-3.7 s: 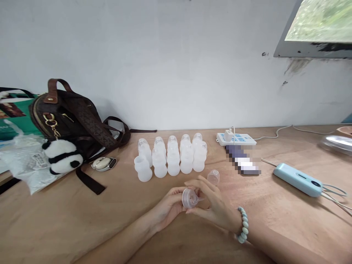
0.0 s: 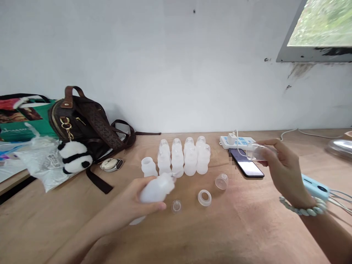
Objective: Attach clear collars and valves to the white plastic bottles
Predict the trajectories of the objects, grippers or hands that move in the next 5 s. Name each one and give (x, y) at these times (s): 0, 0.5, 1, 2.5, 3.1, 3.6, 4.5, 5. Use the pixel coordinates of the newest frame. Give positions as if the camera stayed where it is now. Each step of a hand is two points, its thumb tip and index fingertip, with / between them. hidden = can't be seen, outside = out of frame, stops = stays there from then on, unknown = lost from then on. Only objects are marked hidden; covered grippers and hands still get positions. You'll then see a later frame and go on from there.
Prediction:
white plastic bottle: (149, 168) (149, 168) (149, 168) (150, 163) (152, 154) stops
white plastic bottle: (154, 191) (169, 190) (185, 195) (147, 176) (149, 168) stops
clear silicone nipple valve: (174, 177) (189, 181) (207, 190) hidden hidden (203, 188) (207, 200) (169, 199)
clear screw collar: (168, 182) (181, 185) (198, 191) (204, 183) (202, 184) (197, 188) (202, 203) (212, 171)
clear dome cap: (256, 153) (223, 177) stops
left hand: (167, 203)/(165, 184) (174, 194)/(174, 177) (188, 202)/(188, 192) (152, 181)/(144, 177) (151, 176)/(144, 172) (187, 185)/(190, 192) (206, 200)/(203, 207) (170, 192)/(164, 199)
right hand: (250, 152)/(246, 153) (217, 170)/(218, 165) (194, 191)/(197, 190) (207, 184)/(199, 182) (203, 186)/(198, 181) (198, 195)/(199, 185) (202, 221)/(195, 194) (211, 176)/(208, 166)

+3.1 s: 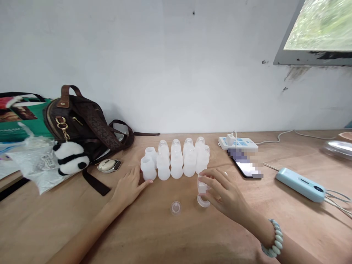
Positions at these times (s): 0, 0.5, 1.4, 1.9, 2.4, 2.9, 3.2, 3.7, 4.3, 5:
white plastic bottle: (163, 166) (163, 166) (163, 166) (163, 166) (163, 166) (163, 166) (163, 166) (163, 166) (163, 167) (186, 203)
clear silicone nipple valve: (175, 208) (175, 208) (175, 208) (175, 208) (175, 208) (176, 207) (181, 214) (181, 221) stops
clear silicone nipple valve: hidden (203, 190) (207, 201) (169, 200) (165, 199) (166, 204) (170, 213) (169, 223) stops
clear screw collar: (202, 185) (197, 189) (202, 204) (212, 172) (205, 186) stops
clear dome cap: (163, 155) (163, 155) (163, 155) (163, 155) (163, 155) (163, 155) (163, 155) (163, 155) (163, 155) (213, 195)
left hand: (150, 177)/(142, 173) (187, 186)/(189, 193) (206, 202)/(203, 209) (170, 194)/(163, 201) (164, 190)/(162, 197) (176, 213)/(181, 202) (182, 218)/(185, 215) (183, 240)/(184, 211) (165, 165)/(162, 151) (188, 210)/(191, 193)
right hand: (203, 188)/(197, 182) (198, 197)/(199, 186) (203, 223)/(195, 195) (211, 177)/(207, 166) (218, 188)/(204, 190) (214, 187)/(199, 188) (210, 186)/(200, 188) (209, 186)/(200, 189) (209, 183)/(201, 187) (204, 200)/(211, 197)

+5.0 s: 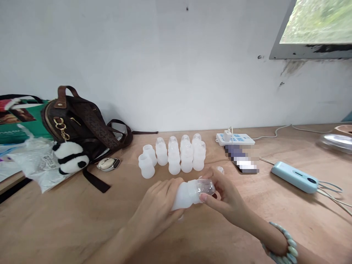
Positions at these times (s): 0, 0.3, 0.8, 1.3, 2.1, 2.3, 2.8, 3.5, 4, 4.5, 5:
white plastic bottle: (181, 197) (186, 201) (153, 183) (179, 181) (177, 189) (174, 190) (154, 193) (156, 184) (159, 176) (161, 164) (161, 164)
clear silicone nipple valve: (202, 188) (214, 183) (170, 169) (193, 176) (193, 186) (193, 188) hidden hidden hidden hidden (190, 185)
clear screw collar: (194, 191) (205, 189) (165, 173) (188, 178) (188, 188) (187, 188) (194, 179) (194, 176) (194, 177) (192, 179) (185, 184)
clear dome cap: (206, 188) (218, 183) (219, 170) stops
left hand: (183, 204)/(187, 187) (194, 220)/(192, 205) (164, 191)/(162, 179) (168, 177)/(177, 167) (172, 187)/(180, 176) (176, 197)/(180, 180) (163, 190)/(171, 191) (154, 196)/(155, 181) (155, 194)/(165, 187) (162, 180)/(167, 173) (187, 184)/(191, 187)
right hand: (198, 193)/(205, 190) (210, 182)/(216, 184) (221, 170)/(220, 163) (190, 171)/(189, 179) (187, 182)/(186, 186) (188, 190)/(184, 188) (199, 184)/(189, 190) (199, 179)/(191, 178) (198, 180)/(192, 179) (195, 182)/(189, 179) (190, 191)/(188, 183)

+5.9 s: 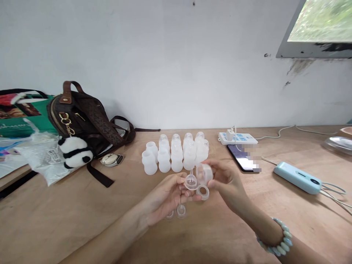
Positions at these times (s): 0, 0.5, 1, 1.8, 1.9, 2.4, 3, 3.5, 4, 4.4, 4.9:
white plastic bottle: (164, 143) (164, 143) (164, 143) (164, 143) (164, 143) (162, 141) (190, 198) (132, 190) (143, 184) (152, 192) (172, 190)
clear silicone nipple valve: (191, 181) (162, 192) stops
clear silicone nipple valve: hidden hidden hidden hidden hidden hidden hidden (148, 173) (157, 171) (166, 175) (187, 171)
clear screw collar: (204, 173) (216, 184) (215, 189) hidden hidden hidden hidden (214, 190) stops
clear screw collar: hidden hidden hidden hidden hidden hidden (198, 197) (143, 178) (153, 175) (162, 180) (182, 178)
clear dome cap: (163, 139) (163, 139) (163, 139) (163, 139) (163, 139) (160, 129) (207, 195) (254, 157) (221, 169) (217, 168) (217, 168)
left hand: (189, 183)/(185, 185) (162, 186)/(157, 192) (157, 186)/(155, 192) (157, 176)/(158, 183) (156, 161)/(158, 164) (162, 131)/(160, 125) (200, 210)/(195, 185) (143, 196)/(144, 179) (154, 190)/(153, 175) (160, 198)/(166, 184) (180, 195)/(187, 185)
right hand: (207, 180)/(203, 165) (218, 186)/(210, 182) (218, 189)/(207, 182) (214, 195)/(202, 195) (212, 194)/(202, 194) (211, 190)/(206, 193) (198, 191)/(205, 196) (249, 158)/(249, 154) (230, 168)/(224, 159) (221, 159)/(216, 155) (205, 170)/(200, 170)

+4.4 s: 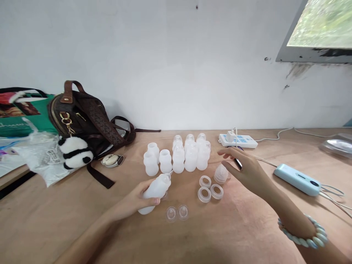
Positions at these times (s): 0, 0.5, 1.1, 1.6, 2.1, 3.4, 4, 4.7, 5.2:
white plastic bottle: (155, 194) (174, 191) (186, 192) (186, 190) (182, 190) (166, 173) (165, 163) stops
clear silicone nipple valve: (168, 176) (190, 172) (210, 189) (208, 184) hidden hidden hidden (204, 181) (205, 188)
clear screw collar: (164, 181) (185, 179) (201, 190) (200, 186) (198, 187) (203, 178) (201, 179) (198, 181) (200, 189)
left hand: (163, 200)/(168, 185) (184, 197)/(189, 187) (196, 209)/(192, 200) (189, 200)/(187, 191) (190, 207)/(187, 195) (160, 194)/(170, 183) (165, 182)/(171, 173) (206, 179)/(207, 182) (204, 188)/(201, 194)
right hand: (224, 161)/(219, 157) (208, 172)/(203, 171) (195, 194)/(196, 187) (195, 192)/(193, 184) (202, 191)/(195, 191) (206, 180)/(197, 177) (205, 182)/(198, 176) (204, 187)/(201, 184) (202, 201)/(199, 181)

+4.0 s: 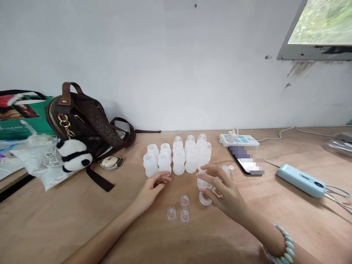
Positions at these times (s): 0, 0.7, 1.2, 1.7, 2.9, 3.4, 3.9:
clear silicone nipple valve: hidden (205, 184) (207, 192) (166, 191) (174, 200) stops
clear screw collar: (202, 181) (200, 183) (202, 193) (218, 169) (204, 181) (208, 183) (207, 188)
left hand: (165, 184)/(171, 175) (207, 182)/(208, 184) (205, 192)/(202, 197) (170, 188)/(164, 191) (172, 187)/(174, 190) (195, 183)/(197, 188) (173, 179)/(174, 182)
right hand: (206, 184)/(199, 179) (205, 190)/(202, 187) (203, 205)/(200, 184) (217, 173)/(215, 159) (205, 187)/(205, 174) (208, 190)/(209, 176) (211, 193)/(204, 190)

